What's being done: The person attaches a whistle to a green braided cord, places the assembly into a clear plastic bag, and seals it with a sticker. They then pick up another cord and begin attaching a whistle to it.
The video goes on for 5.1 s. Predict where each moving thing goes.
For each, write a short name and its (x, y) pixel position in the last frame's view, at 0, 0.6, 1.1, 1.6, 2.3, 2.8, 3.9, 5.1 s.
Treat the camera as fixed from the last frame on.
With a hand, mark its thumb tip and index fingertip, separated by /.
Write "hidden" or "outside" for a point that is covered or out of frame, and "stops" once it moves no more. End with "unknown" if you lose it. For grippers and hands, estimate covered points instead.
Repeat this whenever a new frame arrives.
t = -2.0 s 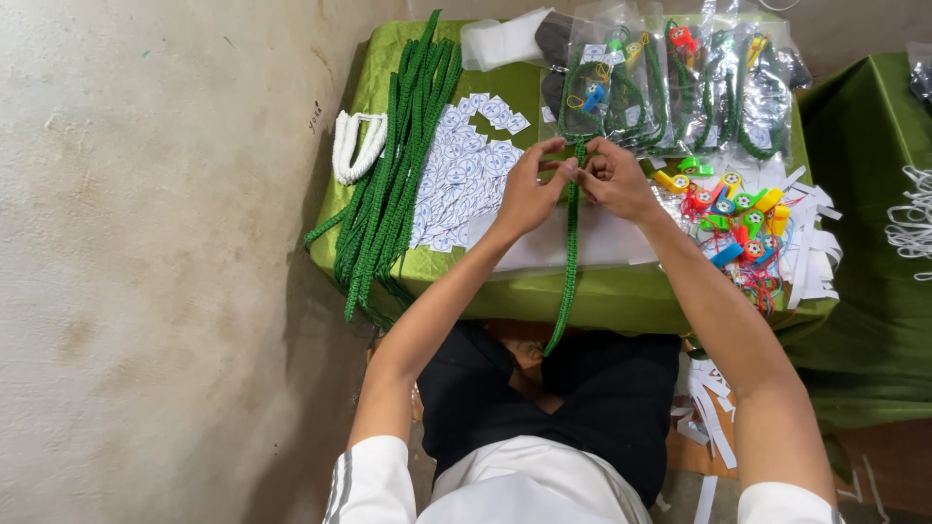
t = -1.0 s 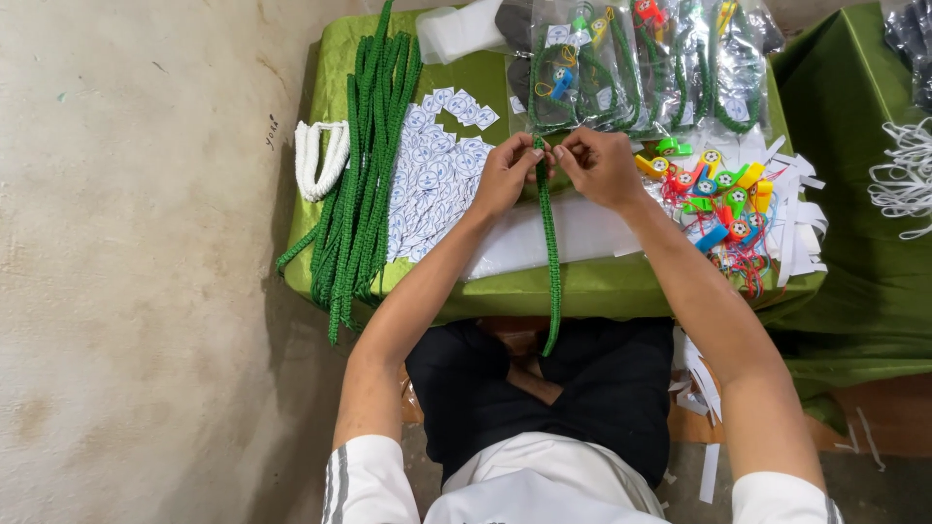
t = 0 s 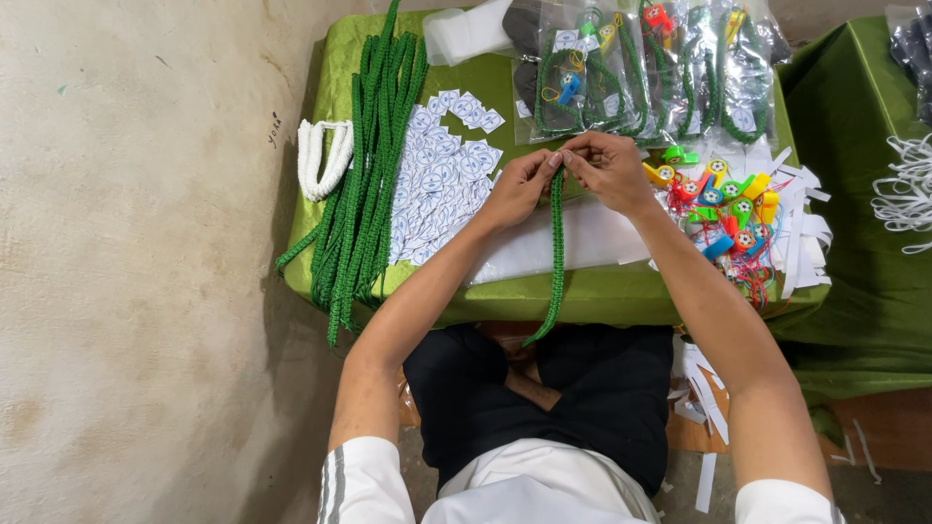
left hand: (562, 153)/(561, 183) (569, 157)/(569, 178) (572, 170)/(567, 177) (574, 173)/(569, 181) (567, 176)/(565, 182) (571, 182)/(565, 180) stops
right hand: (562, 152)/(559, 152) (566, 151)/(563, 152) (563, 152)/(560, 152) (566, 151)/(563, 151) (561, 160)/(560, 168) (565, 153)/(565, 164) (575, 139)/(576, 154) (565, 158)/(573, 164)

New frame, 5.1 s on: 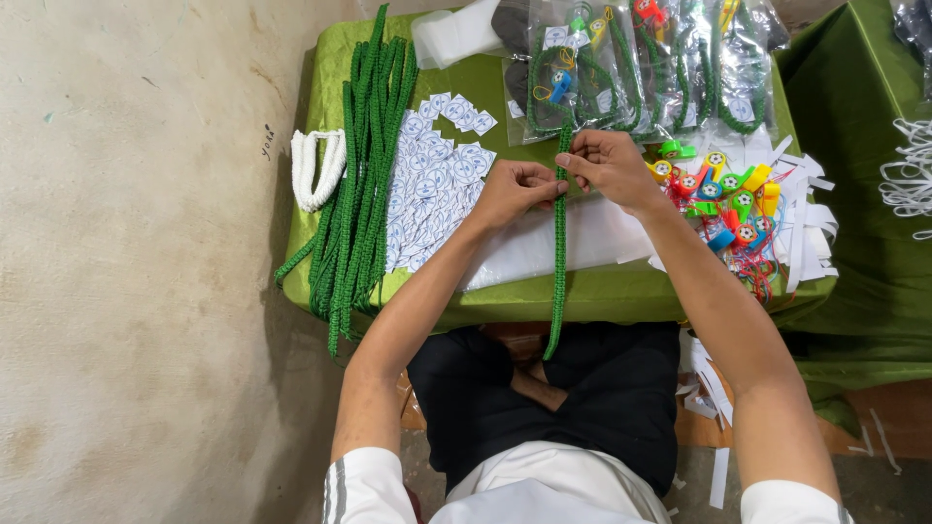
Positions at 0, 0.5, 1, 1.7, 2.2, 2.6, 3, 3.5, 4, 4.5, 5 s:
green braided cord: (561, 255) (560, 251) (560, 247) (560, 244) (562, 241) (562, 238) (563, 233) (561, 229) (561, 227) (561, 224) (564, 219)
right hand: (560, 158)/(569, 164) (563, 152)/(572, 159) (566, 147)/(574, 155) (557, 170)/(564, 172) (560, 160)/(565, 164) (568, 147)/(574, 153) (572, 140)/(578, 148) (557, 166)/(565, 166) (555, 172)/(560, 168) (556, 170)/(565, 163) (568, 147)/(576, 147)

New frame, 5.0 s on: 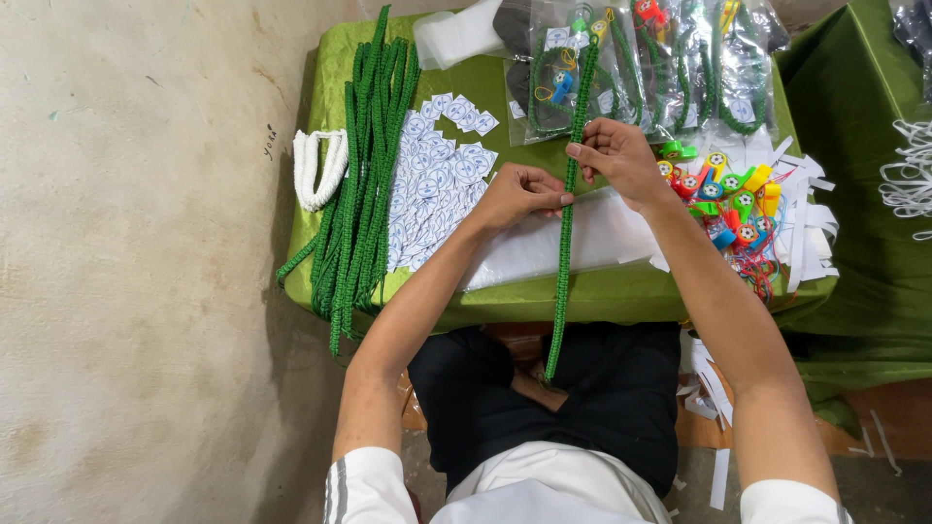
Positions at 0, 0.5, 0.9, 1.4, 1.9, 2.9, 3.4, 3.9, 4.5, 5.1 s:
green braided cord: (566, 218) (565, 214) (564, 214) (564, 211) (566, 205) (564, 205) (564, 199) stops
left hand: (573, 203)/(569, 194) (567, 192)/(565, 187) (563, 186)/(560, 180) (564, 187)/(561, 179) (570, 195)/(566, 187) (564, 186)/(562, 180) (563, 187)/(561, 181) (570, 196)/(566, 188) (564, 185)/(561, 178) (565, 185)/(560, 178)
right hand: (570, 147)/(578, 147) (563, 158)/(571, 152) (556, 170)/(562, 162) (558, 171)/(564, 160) (563, 159)/(571, 152) (558, 171)/(564, 158) (558, 169)/(565, 157) (565, 155)/(573, 147) (557, 169)/(564, 161) (558, 169)/(564, 159)

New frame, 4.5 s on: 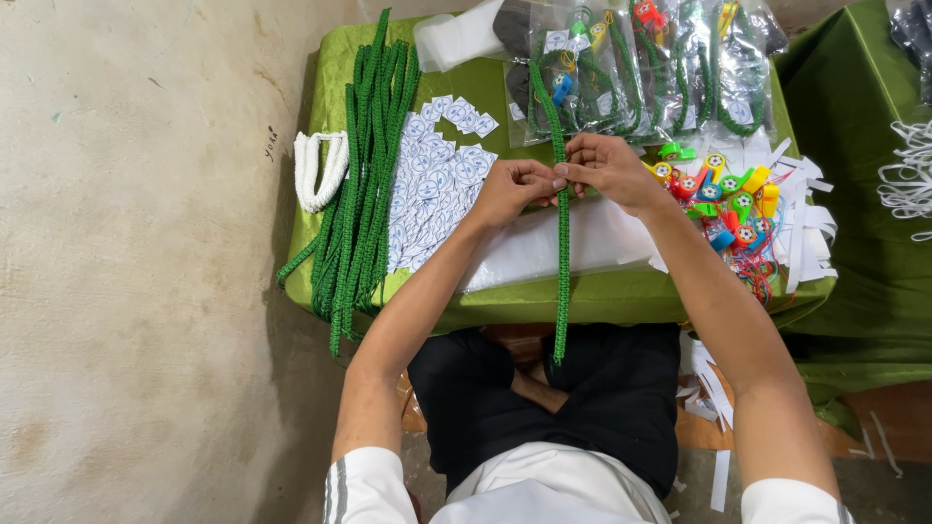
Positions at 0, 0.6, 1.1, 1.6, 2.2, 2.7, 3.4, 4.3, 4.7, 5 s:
green braided cord: (562, 195) (564, 193) (564, 188) (566, 181) (563, 182) (565, 175) (570, 167) stops
right hand: (557, 170)/(563, 162) (558, 170)/(563, 160) (559, 167)/(566, 159) (563, 159)/(570, 151) (558, 170)/(562, 163) (560, 162)/(565, 154) (569, 148)/(574, 142) stops

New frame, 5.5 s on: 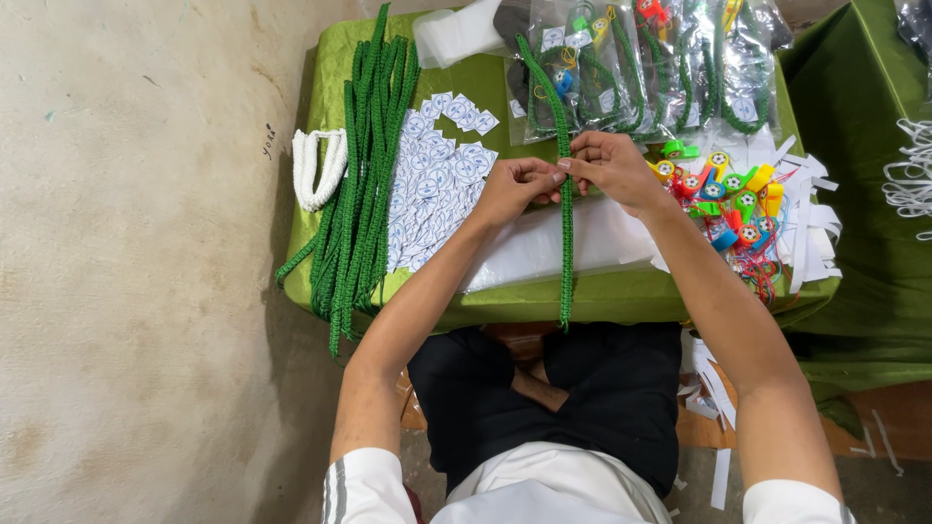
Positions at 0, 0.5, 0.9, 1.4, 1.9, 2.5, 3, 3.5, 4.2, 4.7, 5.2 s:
green braided cord: (565, 167) (571, 157) (566, 155) (564, 154) (573, 144) (562, 144) (568, 137) (559, 134) (565, 126) (558, 125) (565, 117)
left hand: (563, 179)/(562, 176) (570, 191)/(567, 185) (567, 186)/(565, 181) (565, 183)/(562, 177) (569, 195)/(568, 186) (563, 181)/(561, 177) (568, 191)/(565, 186) (564, 183)/(562, 178) (568, 193)/(566, 185) (564, 185)/(564, 179) (570, 196)/(567, 187)

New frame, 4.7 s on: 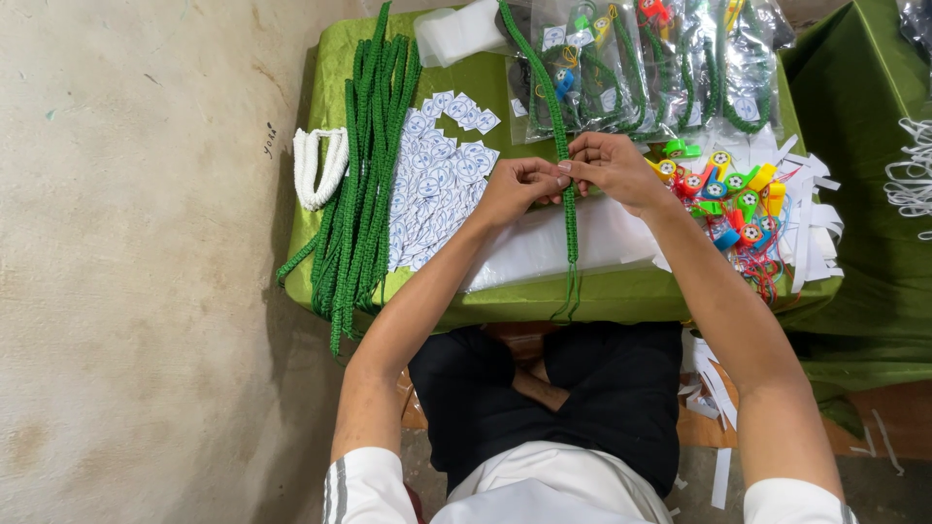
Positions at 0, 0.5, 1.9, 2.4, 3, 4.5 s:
green braided cord: (559, 124) (566, 115) (553, 111) (560, 103) (552, 100) (560, 86)

